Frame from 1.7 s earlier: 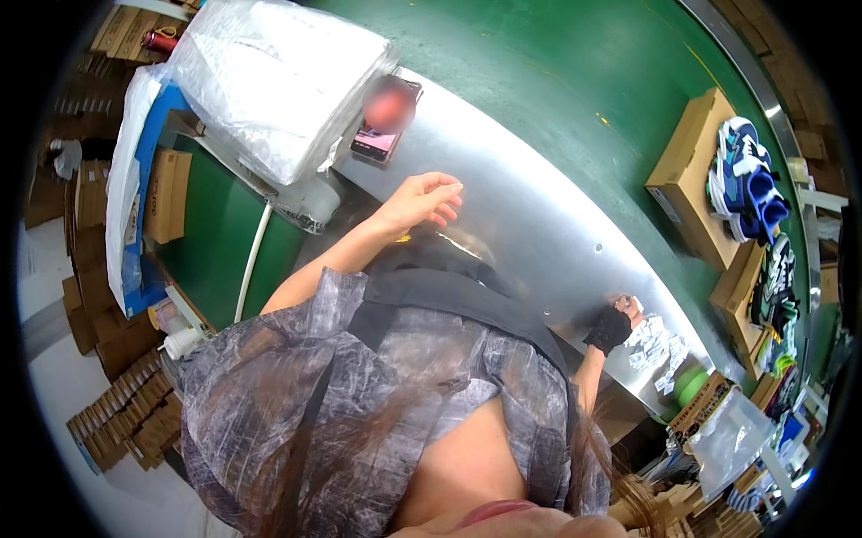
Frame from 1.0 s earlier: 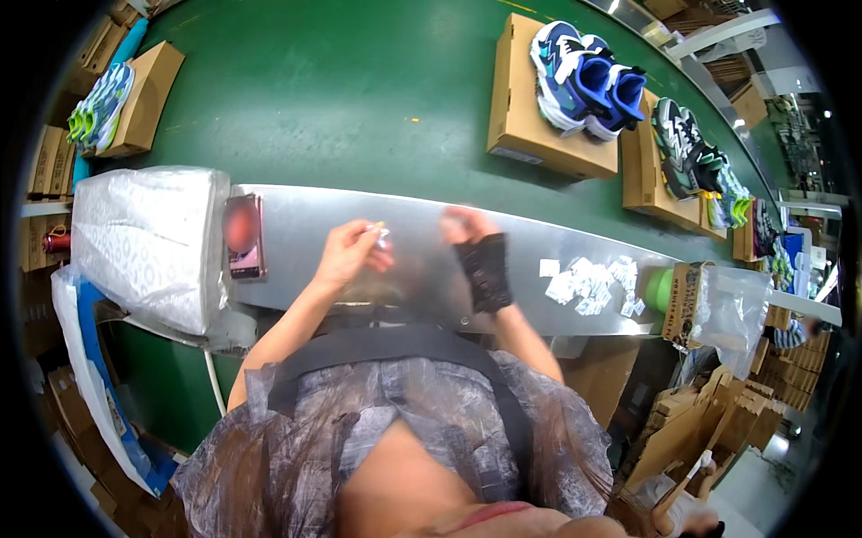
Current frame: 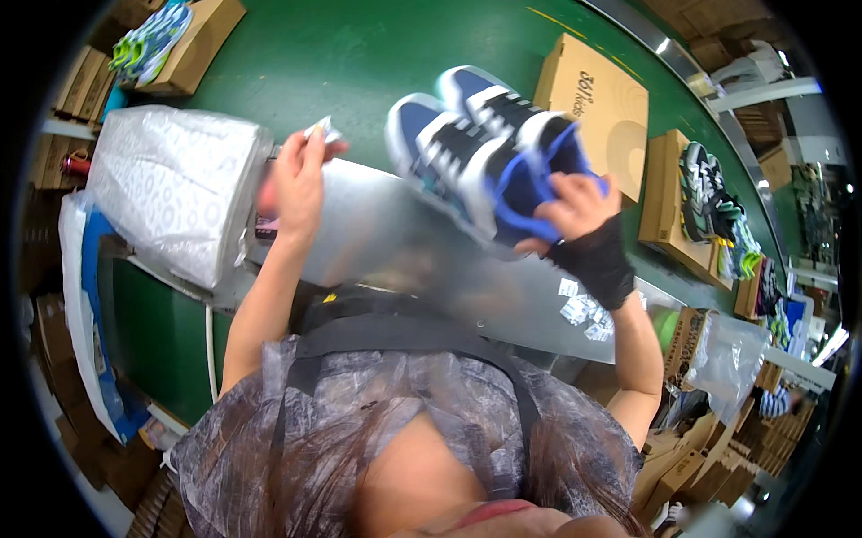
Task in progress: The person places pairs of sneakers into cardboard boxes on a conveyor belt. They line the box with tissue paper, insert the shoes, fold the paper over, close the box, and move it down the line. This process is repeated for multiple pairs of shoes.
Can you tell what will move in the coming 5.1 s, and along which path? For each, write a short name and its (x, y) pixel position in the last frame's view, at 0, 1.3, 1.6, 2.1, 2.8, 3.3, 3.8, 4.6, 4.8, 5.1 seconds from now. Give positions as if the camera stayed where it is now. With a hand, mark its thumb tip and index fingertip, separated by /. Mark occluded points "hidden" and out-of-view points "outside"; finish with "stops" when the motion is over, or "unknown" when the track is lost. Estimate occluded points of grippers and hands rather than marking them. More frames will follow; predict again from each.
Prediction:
navy and white sneaker: (465, 175) (408, 267) (408, 267) (408, 267) (408, 267) (408, 267) (410, 267) (448, 99) hidden hidden
navy and white sneaker: (523, 132) (427, 215) stops
cardboard shoebox: (593, 118) (481, 125) (445, 143) stops
patterned white tissue sheet: hidden hidden hidden (176, 210) (330, 75) (503, 115) (518, 139) (508, 94) (453, 60) (475, 96)
small white desiccant packet: (323, 130) hidden (410, 166) (410, 166) (410, 166) hidden hidden hidden hidden hidden
left hand: (320, 132)/(330, 133) (471, 161)/(460, 149) (254, 160)/(257, 153) (186, 205)/(183, 212) (433, 56)/(427, 27) (352, 100)/(324, 70) (378, 107)/(379, 115) (417, 102)/(413, 74) (396, 89)/(404, 52) (456, 126)/(456, 78)
right hand: (528, 248)/(547, 212) (620, 248)/(605, 239) (585, 281)/(569, 283) (505, 169)/(509, 155) (511, 61)/(516, 57) (695, 242)/(686, 238) (451, 306)/(453, 288) (445, 101)/(435, 102) (459, 131)/(461, 108) (542, 179)/(562, 160)

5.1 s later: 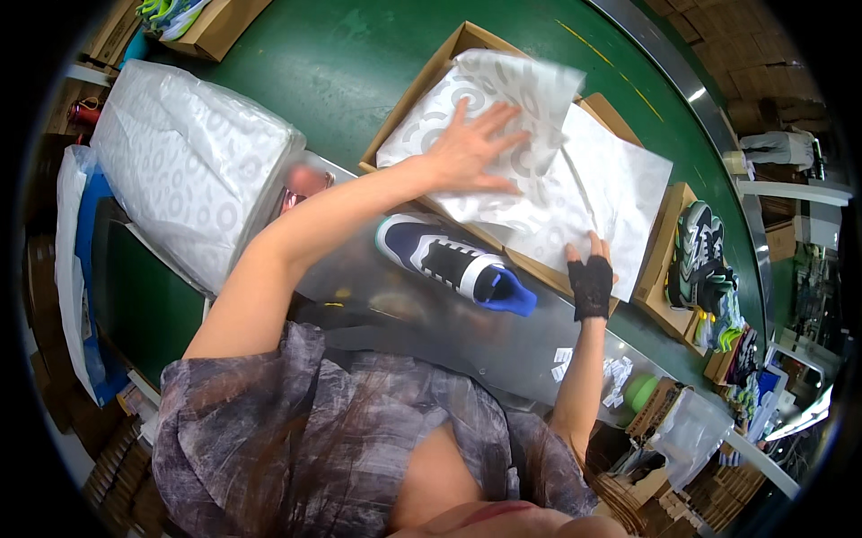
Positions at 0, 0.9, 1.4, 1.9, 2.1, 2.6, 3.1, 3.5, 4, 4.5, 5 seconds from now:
navy and white sneaker: (455, 264) (469, 259) (493, 111) (536, 163) (536, 163) (536, 163) hidden hidden hidden hidden hidden
cardboard shoebox: (512, 175) (512, 175) (515, 168) (568, 191) (565, 186) (563, 179) (484, 131) (492, 136) (500, 246) (512, 228) (514, 165)
patterned white tissue sheet: (532, 161) (561, 170) (561, 170) (561, 170) (561, 170) (561, 170) hidden hidden hidden hidden hidden
left hand: (504, 185)/(517, 134) (428, 283)/(436, 229) (485, 102)/(476, 107) (499, 80)/(487, 70) (490, 71)/(474, 59) (489, 59)/(481, 52) (423, 102)/(423, 109) (452, 64)/(472, 90) (498, 136)/(470, 116) (484, 180)/(470, 156) (372, 84)/(417, 102)
right hand: (567, 249)/(590, 233) (544, 315)/(537, 294) (535, 252)/(527, 243) (564, 279)/(583, 275) (563, 280)/(589, 277) (551, 278)/(568, 273) (494, 240)/(487, 197) (535, 219)/(525, 164) (510, 346)/(503, 336) (524, 324)/(524, 310) (576, 292)/(608, 283)

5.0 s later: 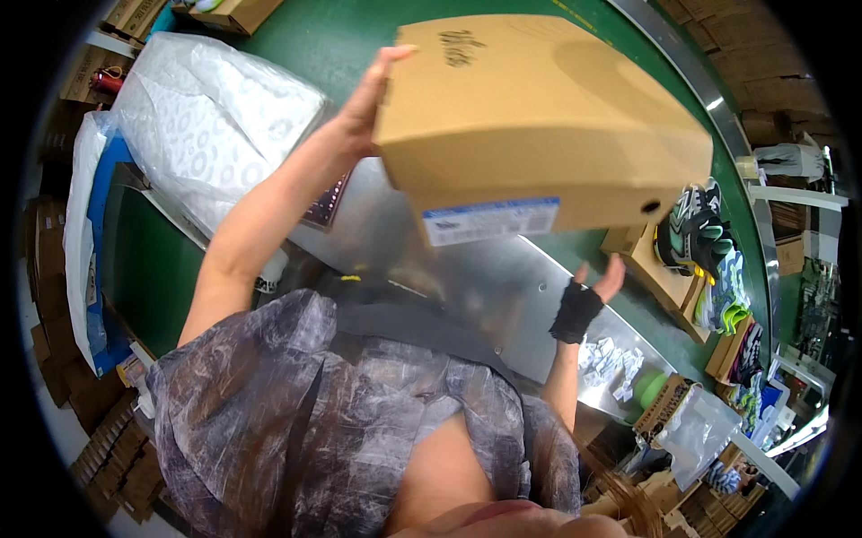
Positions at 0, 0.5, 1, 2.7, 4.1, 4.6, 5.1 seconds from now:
cardboard shoebox: (532, 128) (279, 91) (151, 200) (168, 281) hidden hidden hidden
black and mint sneaker: (684, 229) (684, 229) (684, 229) (684, 229) (430, 278) (440, 284) (440, 284)
black and mint sneaker: (711, 234) (711, 234) (711, 234) (711, 234) (468, 241) (460, 233) (460, 233)
cardboard shoebox: (653, 276) (653, 276) (653, 276) (653, 276) (653, 276) (616, 180) (559, 158)
small white desiccant packet: hidden hidden hidden (564, 324) (508, 174) (489, 201) (475, 181)
left hand: (412, 47)/(448, 71) (136, 122)/(192, 94) (94, 257)/(124, 215) (423, 213)/(427, 214) (498, 171)/(495, 163) (486, 191)/(481, 189) (506, 168)/(500, 155)
right hand: (587, 266)/(618, 257) (555, 261)/(568, 257) (564, 258)/(575, 255) (560, 326)/(564, 322) (490, 320)/(499, 303) (586, 217)/(610, 187) (647, 283)/(646, 267)

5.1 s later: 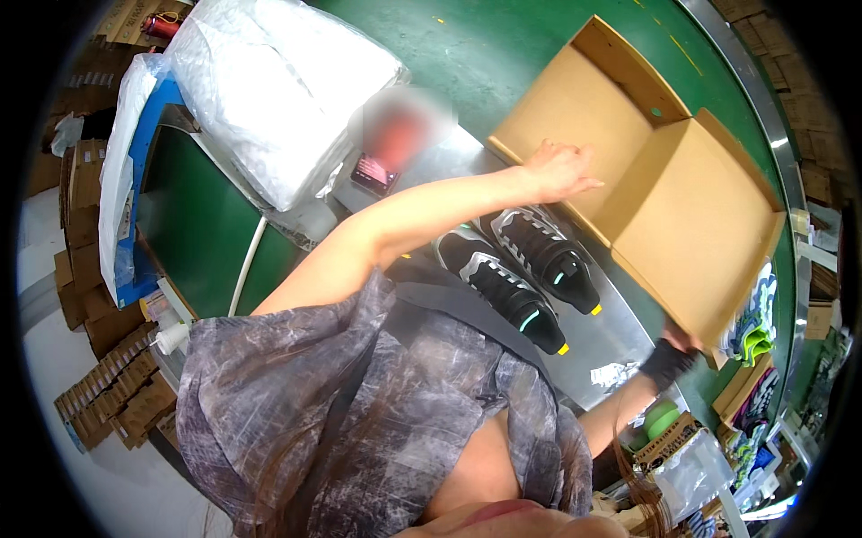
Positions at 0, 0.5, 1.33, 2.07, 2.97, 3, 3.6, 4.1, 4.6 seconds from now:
black and mint sneaker: (501, 289) (501, 289) (501, 289) (501, 289) (509, 272) (512, 258) (564, 75) hidden hidden
cardboard shoebox: (644, 182) (611, 114) stops
patterned white tissue sheet: hidden (273, 101) (411, 108) (615, 141) (624, 104) (624, 101) (616, 100) (629, 71) (655, 112)
small white desiccant packet: (556, 186) (544, 163) hidden hidden hidden hidden hidden hidden hidden
left hand: (592, 182)/(588, 166) (304, 105)/(290, 100) (352, 1)/outside (507, 54)/(510, 15) outside outside outside (570, 131)/(585, 93) (524, 165)/(561, 117)
right hand: (696, 332)/(698, 314) (626, 305)/(636, 295) (531, 215)/(548, 156) (729, 364)/(725, 367) (536, 331)/(547, 326) (543, 331)/(558, 321) (565, 98)/(572, 107) (662, 209)/(688, 196) (602, 301)/(596, 292)

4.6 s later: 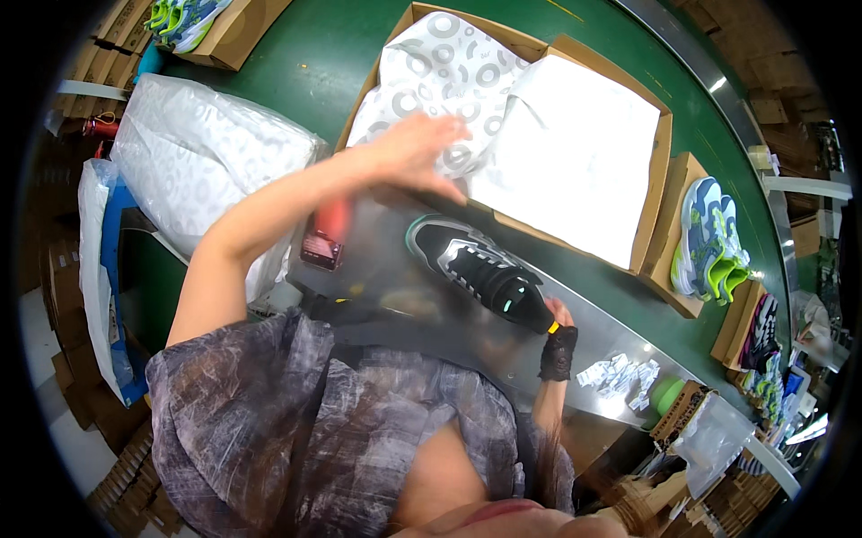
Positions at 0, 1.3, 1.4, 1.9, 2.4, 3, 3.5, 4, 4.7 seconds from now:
black and mint sneaker: (482, 273) (528, 95) hidden hidden hidden hidden hidden hidden hidden
cardboard shoebox: (509, 141) (538, 126) (511, 109) (506, 122) (492, 117) (166, 308) (178, 414) (178, 414) hidden
light blue and lime sneaker: (696, 239) (696, 239) (696, 239) (696, 239) (696, 239) (696, 239) (696, 239) (696, 228) (615, 256)
light blue and lime sneaker: (725, 246) (725, 246) (725, 246) (725, 246) (725, 246) (725, 246) (725, 246) (730, 250) (676, 254)
left hand: (441, 206)/(467, 147) (486, 106)/(493, 125) (424, 81)/(438, 96) (435, 101)/(442, 112) (342, 60)/(391, 69) (123, 309)/(136, 283) (236, 299)/(256, 288) (411, 277)/(405, 297) (404, 247)/(404, 251)
right hand: (562, 304)/(556, 296) (554, 225)/(586, 203) (549, 224)/(562, 189) (548, 236)/(537, 188) (619, 234)/(642, 222) (572, 265)/(578, 260) (572, 265)/(573, 263) (663, 262)/(691, 255) (625, 325)/(653, 309)

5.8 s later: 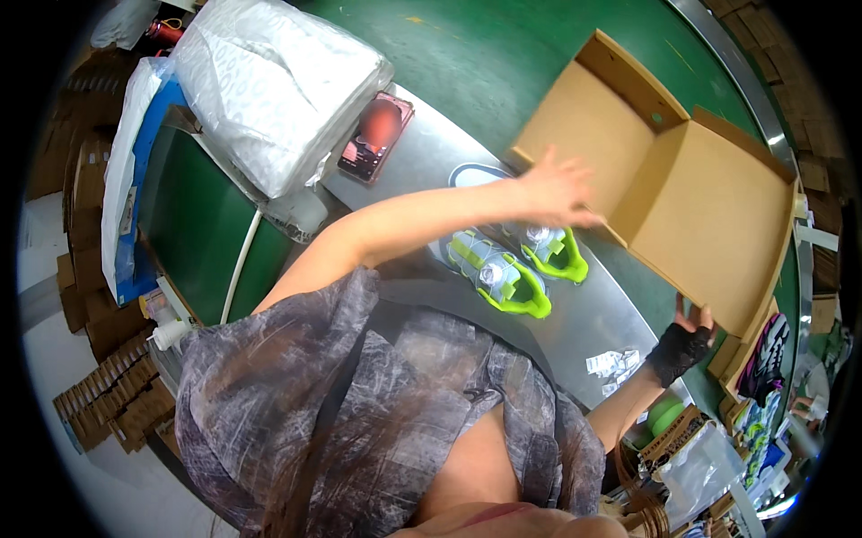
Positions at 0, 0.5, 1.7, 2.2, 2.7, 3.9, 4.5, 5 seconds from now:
light blue and lime sneaker: (532, 234) (532, 234) (532, 234) (532, 234) (532, 234) (532, 234) (532, 234) (550, 169)
cardboard shoebox: (653, 182) (651, 205) stops
patterned white tissue sheet: hidden hidden (567, 50) (625, 152) (609, 148) (658, 114) (630, 131) (621, 129)
left hand: (592, 224)/(589, 191) (420, 117)/(421, 110) (672, 92)/(669, 56) (488, 65)/(500, 24) (477, 65)/(478, 72) (592, 109)/(593, 97) (560, 152)/(570, 112) (505, 190)/(525, 149)
right hand: (700, 309)/(713, 299) (586, 353)/(599, 354) (682, 140)/(686, 134) (721, 372)/(719, 366) (691, 370)/(687, 360) (550, 132)/(553, 125) (623, 267)/(628, 264) (595, 254)/(602, 236)

